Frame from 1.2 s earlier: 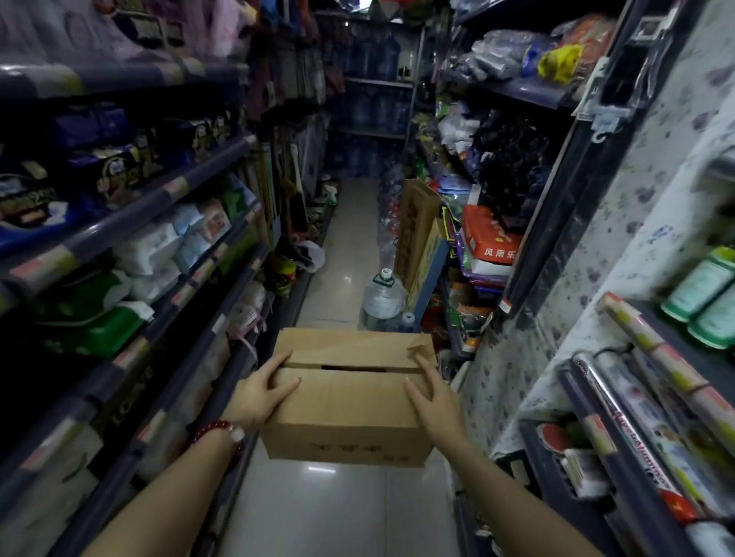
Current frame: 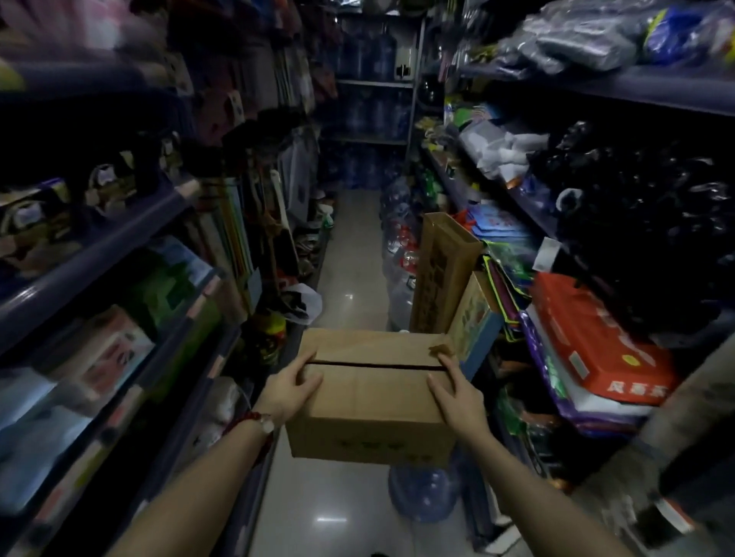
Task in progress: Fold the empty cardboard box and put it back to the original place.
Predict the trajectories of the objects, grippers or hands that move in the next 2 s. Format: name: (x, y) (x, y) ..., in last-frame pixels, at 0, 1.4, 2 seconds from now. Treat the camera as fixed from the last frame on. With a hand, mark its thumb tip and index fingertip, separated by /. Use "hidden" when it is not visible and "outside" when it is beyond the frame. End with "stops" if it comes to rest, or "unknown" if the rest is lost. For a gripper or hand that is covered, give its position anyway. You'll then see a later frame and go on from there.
brown cardboard box: (372, 394) (334, 411) (335, 427)
left hand: (321, 371)/(314, 349) (310, 405)/(308, 395) (311, 422)/(309, 413)
right hand: (432, 374)/(439, 353) (358, 407)/(363, 397) (357, 424)/(364, 413)

